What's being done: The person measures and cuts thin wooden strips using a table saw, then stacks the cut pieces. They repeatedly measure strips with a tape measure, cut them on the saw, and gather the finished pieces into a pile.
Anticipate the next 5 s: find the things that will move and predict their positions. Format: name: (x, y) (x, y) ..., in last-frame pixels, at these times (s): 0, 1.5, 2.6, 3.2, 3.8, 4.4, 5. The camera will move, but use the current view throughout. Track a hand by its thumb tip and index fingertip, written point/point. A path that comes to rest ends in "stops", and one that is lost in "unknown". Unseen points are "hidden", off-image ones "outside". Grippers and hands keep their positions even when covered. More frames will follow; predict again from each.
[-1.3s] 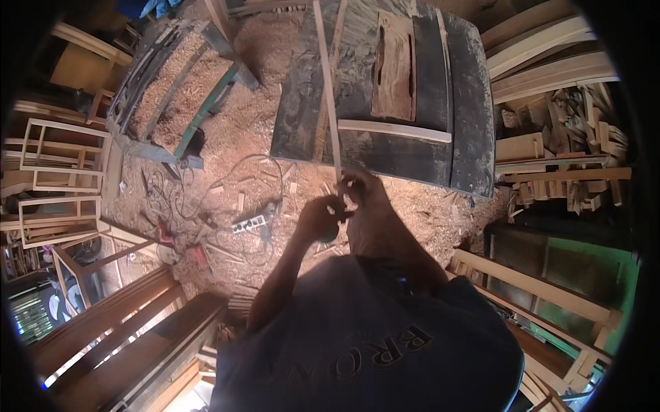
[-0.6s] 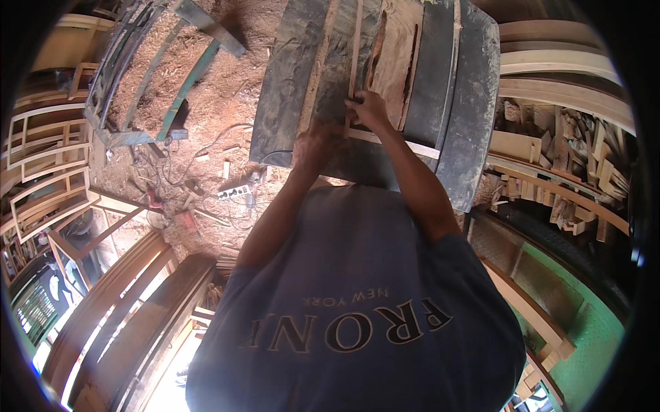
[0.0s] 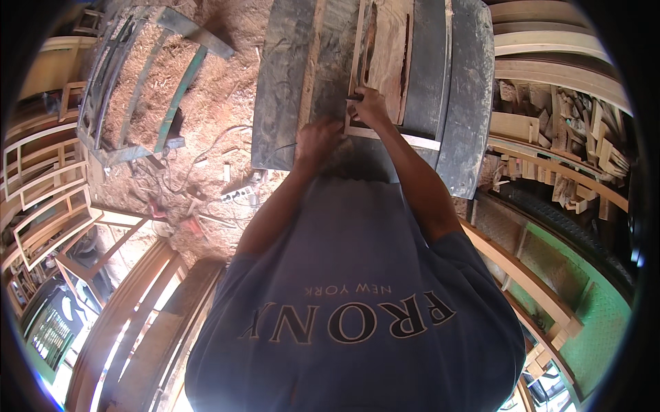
left hand: (342, 138)/(341, 125) (343, 137)/(340, 127) (262, 164)/(257, 164) (335, 253)/(336, 256) (279, 268)/(279, 268) (270, 260)/(272, 265) (270, 256)/(270, 262)
right hand: (349, 104)/(353, 94) (355, 101)/(357, 88) (438, 161)/(445, 164) (395, 174)/(405, 176) (333, 239)/(337, 238) (345, 258)/(351, 257) (345, 250)/(349, 249)

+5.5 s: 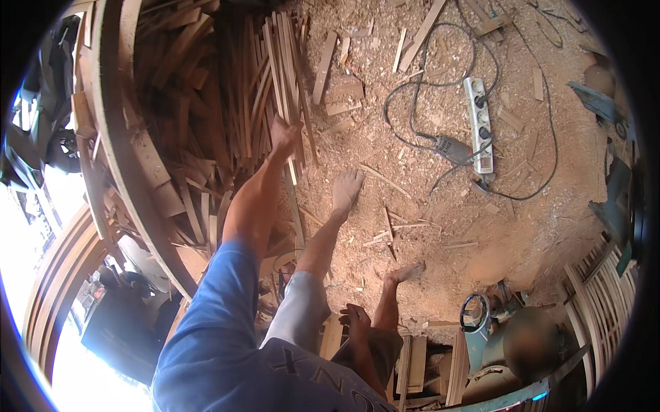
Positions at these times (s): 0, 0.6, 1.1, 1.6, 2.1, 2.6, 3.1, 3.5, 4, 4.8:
bundle of thin wooden strips: (287, 93) hidden outside outside (556, 397) (573, 342) (572, 344) (551, 384) (551, 384) hidden
thin wooden strip: hidden hidden outside outside (507, 399) (525, 368) (516, 391) (516, 391) (516, 391) hidden
left hand: (300, 124)/(287, 123) outside outside outside (537, 399)/(549, 389) (559, 339)/(566, 338) (564, 348)/(577, 341) outside (461, 349)/(466, 336) (402, 308)/(406, 305)
right hand: (349, 308)/(347, 306) outside outside outside (506, 400)/(501, 397) (516, 372)/(514, 368) (451, 410)/(451, 404) (360, 352)/(353, 348) (360, 349)/(357, 338) (389, 345)/(365, 337)

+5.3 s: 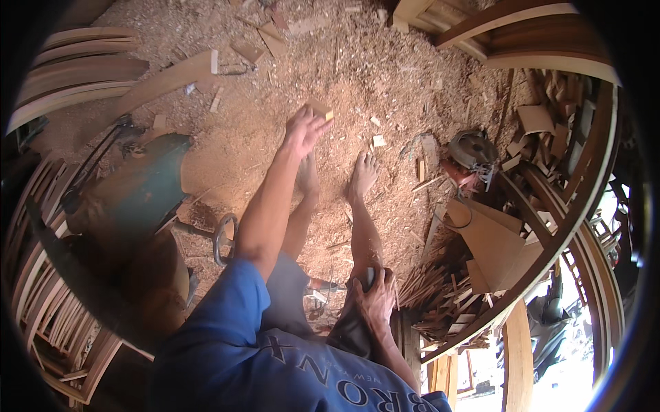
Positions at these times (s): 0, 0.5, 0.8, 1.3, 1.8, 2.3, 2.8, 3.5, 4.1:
small wooden offcut: (321, 110) (432, 110) (432, 110) (432, 110) (432, 110) (432, 110) (432, 110) hidden hidden
short wooden block: (272, 40) (272, 40) (272, 40) (272, 40) (272, 40) (272, 40) (287, 36) (136, 102) (126, 398)
left hand: (311, 110)/(311, 101) (332, 164)/(339, 157) (313, 231)/(302, 215) (328, 148)/(322, 135) (291, 55)/(275, 50) (314, 56)/(291, 57) (307, 44)/(295, 47) (221, 85)/(188, 101) (159, 377)/(129, 321)
right hand: (357, 283)/(379, 262) (362, 270)/(379, 252) (366, 269)/(378, 247) (400, 189)/(403, 179) (413, 140)/(417, 138) (407, 131)/(412, 131) (418, 134)/(422, 133) (406, 121)/(406, 117) (164, 153)/(178, 136)

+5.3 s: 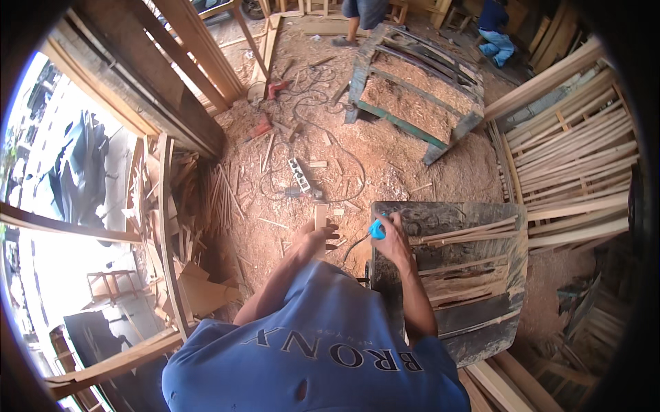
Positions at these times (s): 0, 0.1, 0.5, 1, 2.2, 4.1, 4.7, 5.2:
blue tape measure: (377, 230) (353, 243) (346, 240) (340, 252) (390, 250) (336, 187) (324, 157) (270, 175)
short wooden block: (321, 221) (326, 228) (316, 227) (259, 205) (275, 213) (212, 220) (228, 219) hidden
short wooden block: (351, 206) (351, 206) (351, 206) (351, 206) (351, 206) (351, 206) (306, 139) (267, 153)
left hand: (328, 230)/(332, 223) (334, 234)/(340, 226) (332, 233)/(337, 232) (287, 217)/(293, 209) (299, 231)/(304, 201) (217, 239)/(209, 232) (228, 235)/(223, 234) (267, 156)/(273, 161)
right hand: (375, 240)/(379, 213) (350, 253)/(356, 221) (338, 241)/(343, 226) (336, 252)/(337, 238) (391, 251)/(385, 232) (332, 177)/(338, 177) (319, 149)/(322, 152) (264, 167)/(266, 173)

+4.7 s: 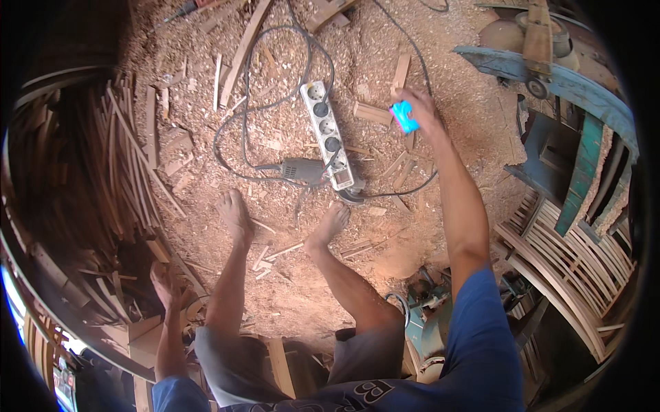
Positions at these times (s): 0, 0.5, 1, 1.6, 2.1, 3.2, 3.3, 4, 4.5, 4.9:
blue tape measure: (404, 116) (383, 410) outside outside outside outside outside outside (345, 384) (344, 382)
short wooden block: (401, 74) (415, 400) outside hidden hidden hidden hidden outside (210, 392) (156, 379)
left hand: (168, 267)/(156, 260) (401, 386)/(391, 350) outside/(363, 411) outside unknown
right hand: (399, 91)/(395, 94) (377, 411)/(360, 390) outside outside outside unknown

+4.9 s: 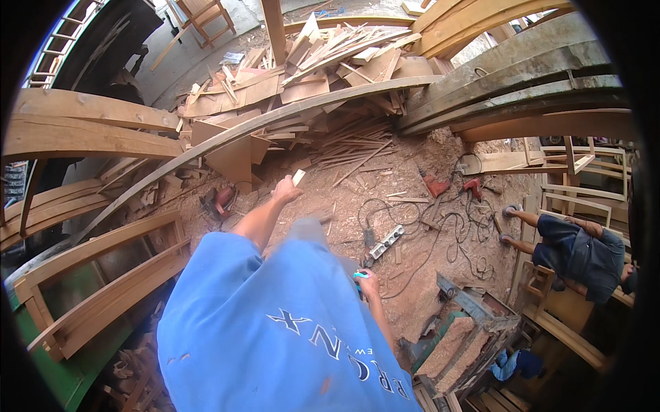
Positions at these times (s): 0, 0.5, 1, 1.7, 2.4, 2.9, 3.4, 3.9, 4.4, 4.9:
blue tape measure: (361, 277) (349, 301) (344, 286) (370, 233) (371, 262) (384, 300) (324, 345) (277, 321) (208, 305) (149, 270)
flat wooden slat: hidden hidden (320, 86) (313, 185) (370, 169) (405, 284) (415, 327) (335, 347) (269, 357) (192, 334)
left hand: (301, 190)/(291, 181) (316, 90)/(321, 79) (326, 90)/(330, 80) (314, 133)/(326, 134) (367, 180)/(368, 176) (392, 291)/(397, 287) (410, 330)/(409, 325) (333, 344)/(334, 345) (273, 357)/(270, 356) (194, 340)/(193, 335)
right hand: (355, 278)/(358, 272) (344, 299)/(349, 295) (337, 287)/(343, 281) (362, 234)/(368, 225) (364, 259)/(369, 255) (376, 298)/(391, 299) (320, 341)/(327, 343) (275, 321)/(278, 323) (208, 300)/(211, 309) (154, 267)/(150, 277)

